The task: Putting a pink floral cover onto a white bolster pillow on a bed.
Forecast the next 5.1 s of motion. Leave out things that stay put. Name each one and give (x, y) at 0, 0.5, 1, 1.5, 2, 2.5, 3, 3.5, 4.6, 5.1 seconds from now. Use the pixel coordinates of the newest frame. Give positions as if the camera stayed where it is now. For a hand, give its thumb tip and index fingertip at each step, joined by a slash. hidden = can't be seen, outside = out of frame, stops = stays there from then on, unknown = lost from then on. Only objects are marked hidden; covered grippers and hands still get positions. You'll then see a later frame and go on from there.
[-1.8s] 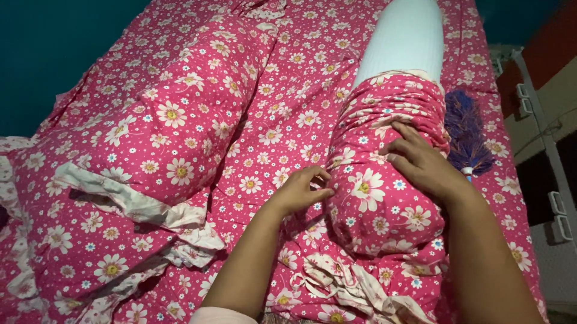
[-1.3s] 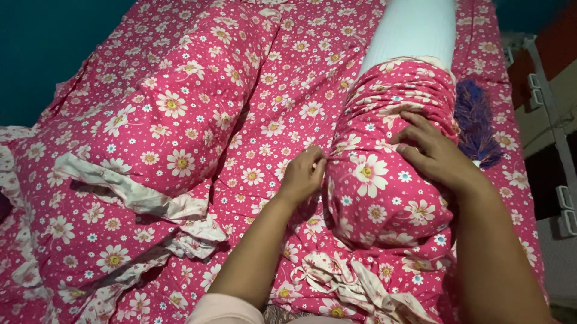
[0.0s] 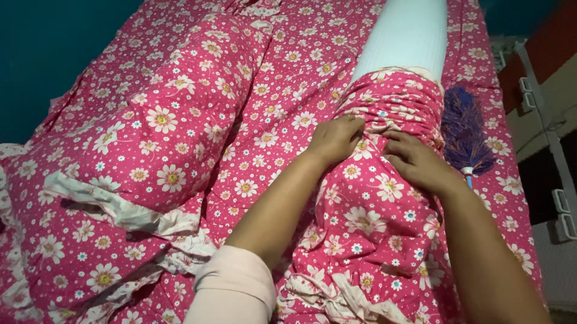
white bolster pillow: (403, 43) (402, 42) (403, 46) (404, 43) (404, 42) (405, 39) (401, 37) (399, 34) (379, 36) (374, 35)
pink floral bolster cover: (380, 171) (375, 171) (382, 170) (375, 175) (375, 177) (378, 171) (375, 172) (394, 167) (369, 158) (364, 154)
left hand: (361, 135)/(361, 127) (347, 138)/(357, 125) (355, 141)/(353, 129) (339, 142)/(328, 137) (318, 174)/(316, 156) (323, 156)/(324, 148) (327, 139)/(329, 117) (375, 147)/(356, 107) (368, 172)/(367, 120) (360, 164)/(361, 116)
right hand: (387, 160)/(384, 153) (392, 176)/(396, 161) (395, 117)/(402, 111) (390, 124)/(401, 124) (430, 178)/(437, 147) (416, 137)/(427, 135) (431, 128)/(426, 125) (432, 131)/(432, 127) (408, 128)/(407, 109) (400, 171)/(406, 164)

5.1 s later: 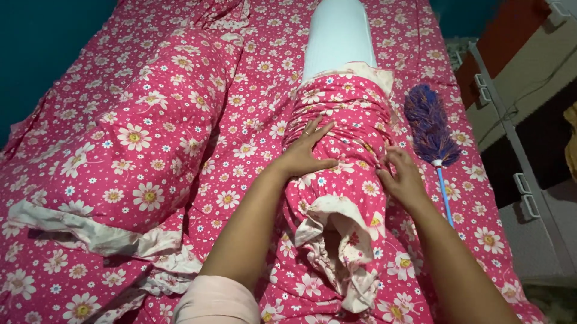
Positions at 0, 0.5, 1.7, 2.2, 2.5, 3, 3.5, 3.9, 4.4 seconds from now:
white bolster pillow: (339, 40) (337, 36) (345, 34) (348, 37) (346, 35) (345, 33) (346, 36) (354, 38) (349, 38)
pink floral bolster cover: (340, 157) (342, 153) (349, 147) (350, 144) (351, 146) (349, 150) (346, 156) (348, 166) (345, 175)
left hand: (336, 168)/(333, 120) (333, 160)/(329, 123) (296, 144)/(293, 141) (297, 145)/(295, 141) (352, 125)/(353, 103) (350, 163)/(350, 128) (339, 167)/(312, 120) (320, 175)/(302, 133) (304, 173)/(319, 139)
right hand: (376, 171)/(381, 163) (382, 131)/(391, 123) (392, 130)/(396, 122) (389, 125)/(396, 118) (389, 127)/(396, 119) (406, 132)/(405, 125) (404, 131)/(384, 133) (398, 129)/(386, 130) (382, 136)/(383, 114)

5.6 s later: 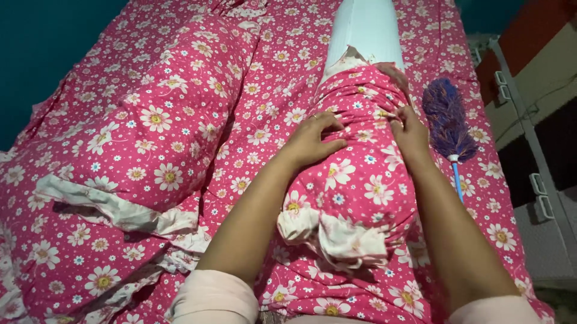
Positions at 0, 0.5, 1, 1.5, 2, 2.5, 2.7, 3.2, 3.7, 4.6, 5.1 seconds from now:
white bolster pillow: (365, 31) (366, 35) (364, 35) (368, 33) (368, 37) (369, 32) (370, 33) (367, 32) (369, 43) (362, 49) (360, 82)
pink floral bolster cover: (354, 157) (356, 156) (357, 151) (362, 149) (359, 142) (347, 148) (334, 147) (320, 144) (319, 153) (310, 158) (289, 197)
left hand: (346, 145)/(341, 127) (349, 142)/(343, 131) (344, 137)/(342, 125) (320, 148)/(317, 143) (318, 126)/(315, 124) (318, 123)/(319, 114) (352, 175)/(347, 121) (297, 156)/(294, 103) (310, 128)/(295, 112) (299, 118)/(283, 107) (273, 163)/(274, 146)
right hand: (392, 121)/(397, 113) (391, 172)/(397, 158) (396, 136)/(401, 133) (402, 139)/(404, 134) (396, 139)/(398, 137) (375, 138)/(382, 140) (346, 132)/(350, 133) (346, 173)/(358, 150) (369, 138)/(372, 126) (350, 161)/(348, 146) (329, 220)/(325, 202)

